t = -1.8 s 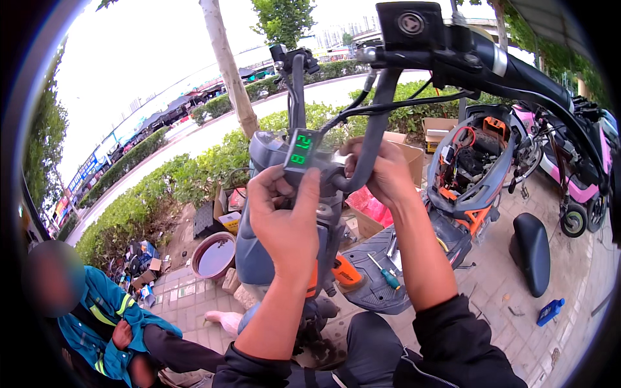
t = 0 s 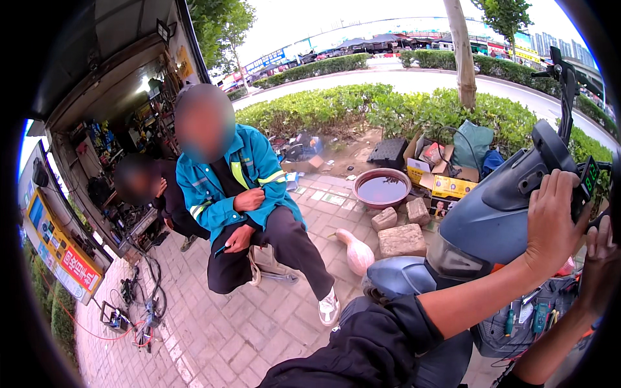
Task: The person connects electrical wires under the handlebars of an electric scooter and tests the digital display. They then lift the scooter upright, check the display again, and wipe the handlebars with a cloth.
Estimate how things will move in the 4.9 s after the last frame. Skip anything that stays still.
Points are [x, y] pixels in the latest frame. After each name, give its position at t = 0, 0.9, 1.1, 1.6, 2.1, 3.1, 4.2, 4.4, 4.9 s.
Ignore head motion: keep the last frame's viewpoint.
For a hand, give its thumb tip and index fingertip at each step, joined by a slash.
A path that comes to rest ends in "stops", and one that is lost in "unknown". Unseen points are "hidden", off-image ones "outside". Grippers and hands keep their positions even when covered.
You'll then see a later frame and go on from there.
small black voltmeter with green digits: [588, 178] [585, 176] [593, 179] [587, 181] [591, 178] [589, 190] [572, 189] [577, 178] [576, 196]
left hand: [580, 202]/[572, 183] [577, 201]/[568, 182] [582, 206]/[574, 184] [578, 207]/[571, 187] [575, 207]/[573, 187] [566, 227]/[561, 201] [543, 174]/[549, 181] [542, 171]/[548, 180] [546, 148]/[545, 148]

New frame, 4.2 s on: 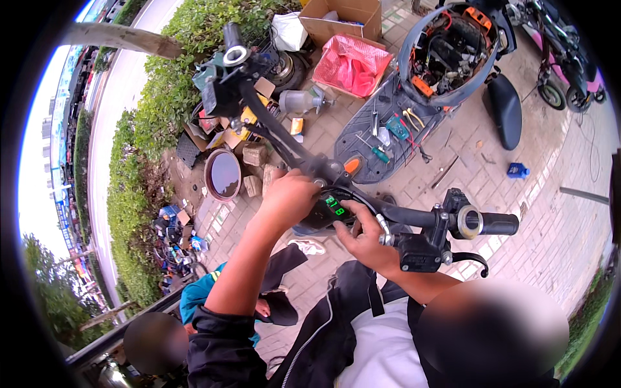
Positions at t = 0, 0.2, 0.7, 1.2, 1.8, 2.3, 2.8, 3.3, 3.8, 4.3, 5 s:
small black voltmeter with green digits: [335, 206] [333, 206] [341, 212] [325, 209] [323, 219] [346, 226] hidden hidden hidden hidden hidden
left hand: [309, 203]/[316, 193] [307, 204]/[314, 195] [298, 201]/[294, 185] [301, 217]/[281, 199] [301, 221]/[294, 195] [310, 218]/[311, 193] [298, 201]/[276, 195] [305, 196]/[279, 196] [296, 205]/[277, 202] [300, 203]/[277, 202] [312, 190]/[288, 179]
right hand: [339, 226]/[345, 202] [335, 225]/[342, 201] [346, 232]/[351, 212] [336, 228]/[333, 209] [335, 237]/[330, 215] [348, 241]/[352, 221] [360, 234]/[367, 220] [349, 228]/[357, 207] [351, 220]/[356, 219] [335, 219]/[329, 208] [332, 182]/[327, 178]

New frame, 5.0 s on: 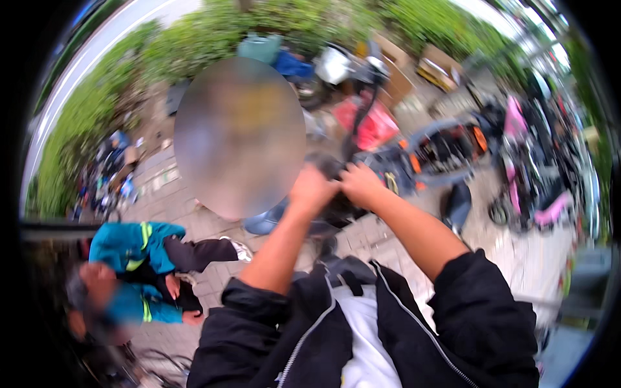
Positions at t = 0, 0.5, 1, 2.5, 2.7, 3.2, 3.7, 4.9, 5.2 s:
right hand: [349, 191]/[345, 187] [357, 188]/[352, 187] [352, 191]/[347, 190] [352, 190]/[344, 188] [354, 190]/[349, 190] [354, 193]/[351, 192] [352, 193]/[349, 192] [365, 232]/[371, 217] [357, 221]/[368, 204]

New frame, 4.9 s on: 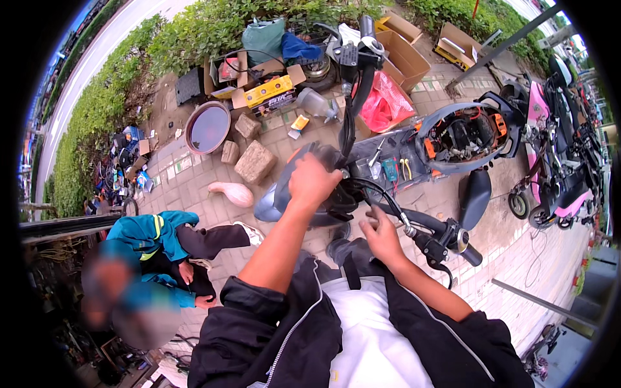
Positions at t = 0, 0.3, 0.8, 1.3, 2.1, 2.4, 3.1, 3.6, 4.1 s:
small black voltmeter with green digits: hidden hidden [359, 202] [357, 203] [341, 196] [341, 194] [337, 193] [335, 190] [335, 186]
left hand: [337, 174]/[309, 162] [335, 169]/[304, 158] [321, 187]/[305, 169] [328, 207]/[321, 169] [328, 207]/[336, 181] [332, 207]/[336, 177] [340, 206]/[333, 178] [338, 204]/[332, 177] [337, 201]/[329, 175]
right hand: [361, 224]/[369, 207] [355, 210]/[368, 192] [357, 202]/[362, 198] [349, 204]/[357, 196] [341, 210]/[345, 195] [341, 210]/[343, 194] [363, 240]/[363, 229] [424, 274]/[422, 277] [430, 263]/[428, 263]

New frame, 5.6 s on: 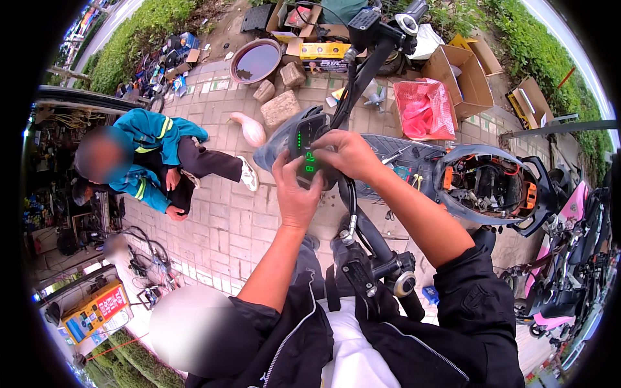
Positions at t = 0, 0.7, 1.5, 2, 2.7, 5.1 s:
left hand: [322, 175]/[301, 159] [313, 170]/[295, 163] [310, 168]/[288, 161] [314, 173]/[296, 161] [317, 174]/[298, 157] [190, 250]/[191, 243]
right hand: [320, 155]/[318, 146] [316, 150]/[315, 148] [328, 154]/[324, 145] [314, 154]/[310, 145] [322, 149]/[318, 142] [305, 186]/[306, 180]

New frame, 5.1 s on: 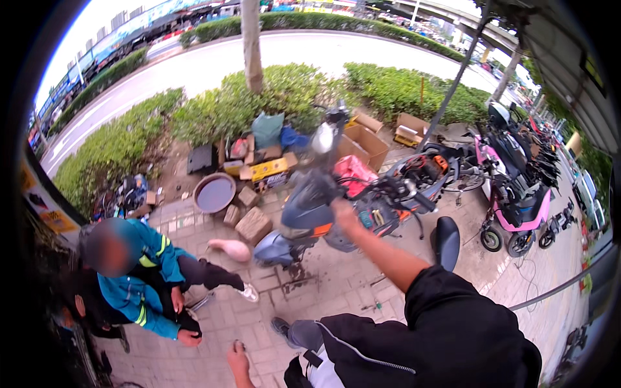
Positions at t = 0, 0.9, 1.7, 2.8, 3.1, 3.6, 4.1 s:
left hand: [229, 352]/[225, 348] outside outside unknown
right hand: [317, 209]/[314, 211] [279, 274]/[281, 269] unknown

